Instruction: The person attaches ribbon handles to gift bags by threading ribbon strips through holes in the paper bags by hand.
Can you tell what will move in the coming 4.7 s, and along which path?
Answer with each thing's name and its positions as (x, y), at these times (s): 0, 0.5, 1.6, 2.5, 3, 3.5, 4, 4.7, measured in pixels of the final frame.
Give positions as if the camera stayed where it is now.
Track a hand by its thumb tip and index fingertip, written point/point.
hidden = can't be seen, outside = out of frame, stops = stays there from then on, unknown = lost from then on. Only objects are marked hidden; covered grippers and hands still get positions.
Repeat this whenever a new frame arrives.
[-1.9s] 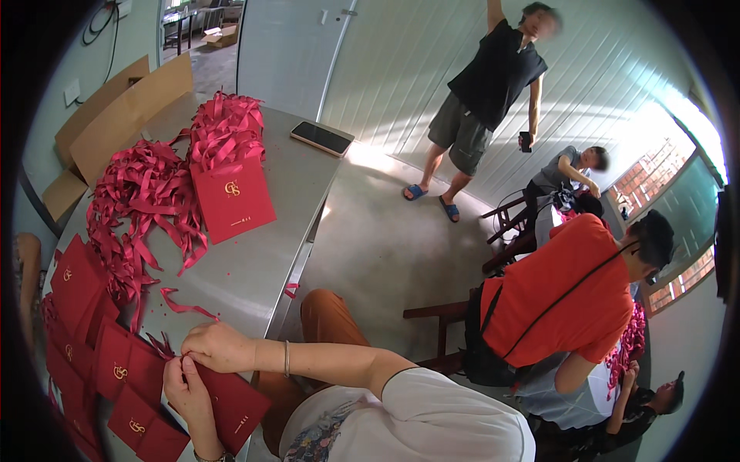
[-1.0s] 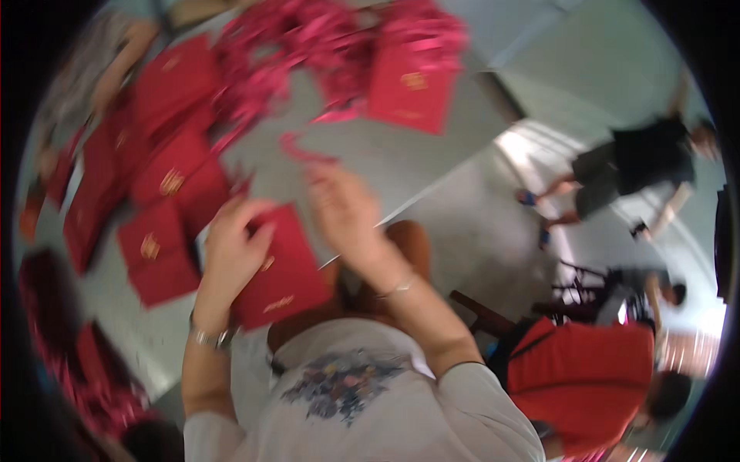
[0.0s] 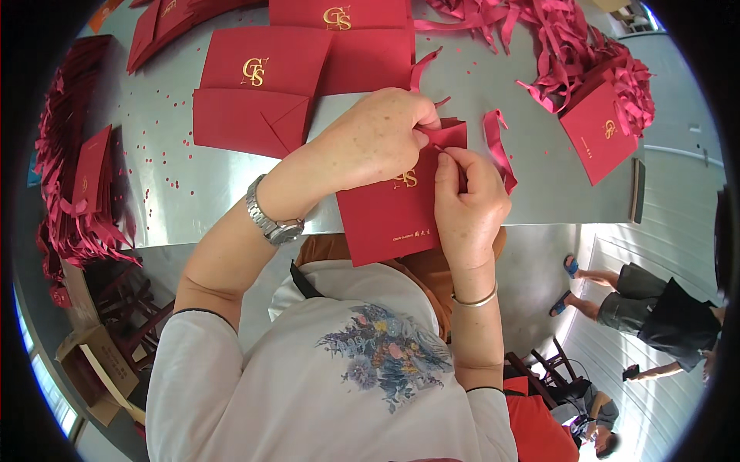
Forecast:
red paper gift bag with gold logo: (397, 196) (394, 185) (377, 168) (380, 175) (378, 169) (408, 183) (370, 165) (395, 181)
red satin ribbon strip: (502, 162) (511, 154) (638, 437) (598, 315) (588, 336) (571, 312) (635, 328) (708, 195)
left hand: (417, 138)/(419, 129) (412, 128)/(420, 120) (393, 109)/(393, 98) (399, 122)/(398, 106) (399, 114)/(398, 99) (425, 122)/(422, 108) (392, 104)/(391, 92) (411, 120)/(410, 107)
right hand: (444, 155)/(450, 154) (443, 139)/(448, 141) unknown

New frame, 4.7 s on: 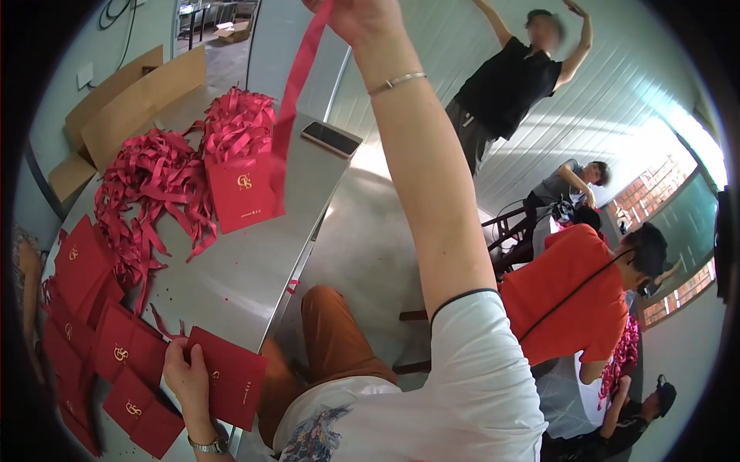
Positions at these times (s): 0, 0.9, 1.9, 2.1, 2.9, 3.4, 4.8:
red paper gift bag with gold logo: (227, 377) (228, 374) (231, 372) (232, 371) (235, 363) (233, 373) (241, 378)
red satin ribbon strip: (289, 98) (233, 332) (197, 326) (197, 327) (219, 316) (212, 336) (222, 336)
left hand: (192, 348)/(185, 344) (195, 343)/(189, 340) (197, 339)/(193, 333) (199, 339)/(194, 334) (207, 336)/(207, 327) (204, 343)/(207, 335) (205, 342)/(209, 332)
right hand: outside (175, 294)/(175, 301) (203, 324)/(204, 326) (206, 326)/(206, 324) (220, 319)/(220, 318) (217, 335)/(218, 333) (220, 347)/(215, 331)

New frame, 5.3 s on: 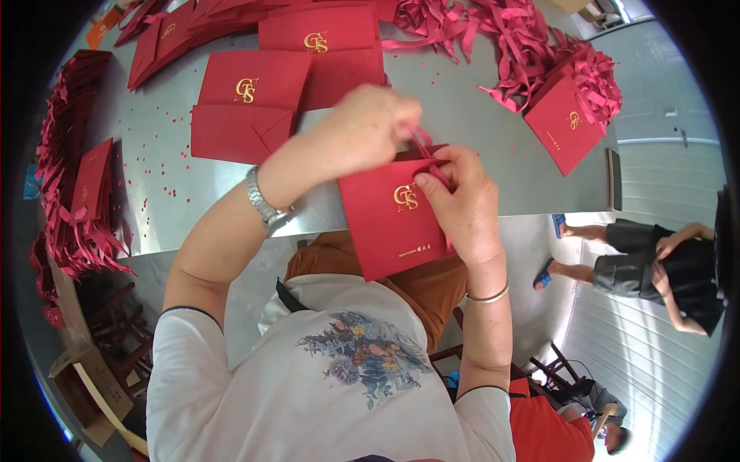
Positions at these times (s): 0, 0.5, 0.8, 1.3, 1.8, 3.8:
red paper gift bag with gold logo: (399, 216) (425, 193) (439, 185) (440, 187) (427, 162) (431, 157)
red satin ribbon strip: (438, 173) (477, 170) (490, 163) (467, 153) (473, 168) (468, 167)
left hand: (394, 128)/(396, 127) (409, 116)/(418, 101) (428, 144)/(437, 126) (404, 147)/(404, 140) (390, 113)/(391, 113) (393, 120)/(394, 113)
right hand: (424, 177)/(442, 159) (463, 172)/(477, 157) (479, 162)/(492, 150) (472, 150)/(489, 136) (492, 206)/(509, 175) (666, 319)/(679, 318)

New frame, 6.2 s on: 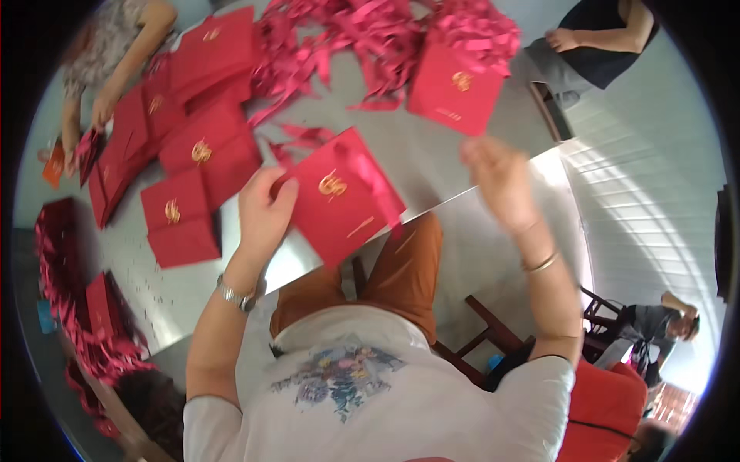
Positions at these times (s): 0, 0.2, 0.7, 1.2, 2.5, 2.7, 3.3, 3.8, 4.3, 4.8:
red satin ribbon strip: (375, 182) (387, 184) (370, 158) (378, 185) (376, 197) (379, 193) (379, 201) (379, 190) (372, 174) (365, 175)
left hand: (289, 181)/(284, 179) (300, 179)/(299, 176) (303, 176)/(299, 169) (303, 181)/(298, 175) (292, 185)/(290, 183) (295, 182)/(293, 180) stops
right hand: (472, 141)/(470, 138) (421, 212)/(415, 199) (373, 173)/(387, 168) (393, 216)/(392, 192) (410, 277)/(407, 252) (399, 270)/(390, 255) (384, 265)/(370, 257) (374, 245)/(376, 236) (358, 243)/(363, 235) (359, 208)/(354, 196)

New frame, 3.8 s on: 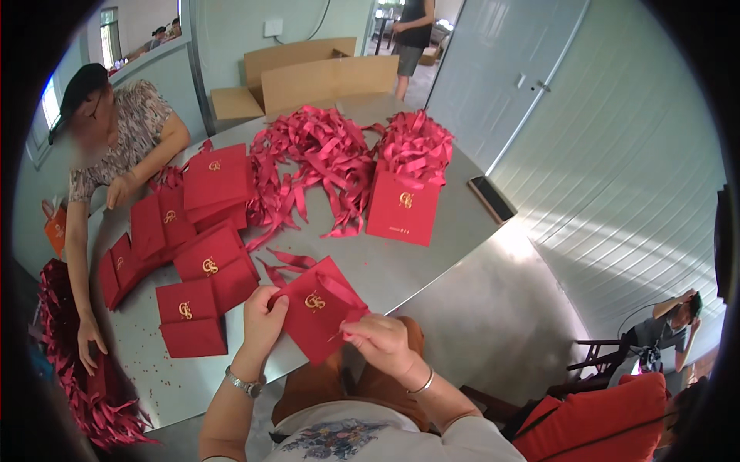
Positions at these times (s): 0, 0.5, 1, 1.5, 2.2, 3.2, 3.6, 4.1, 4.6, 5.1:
red satin ribbon strip: (345, 296) (338, 284) (333, 287) (328, 287) stops
right hand: (345, 336)/(346, 328) (333, 334)/(336, 328) (331, 310)/(326, 302) (314, 311)/(318, 305) (306, 317)/(313, 314) stops

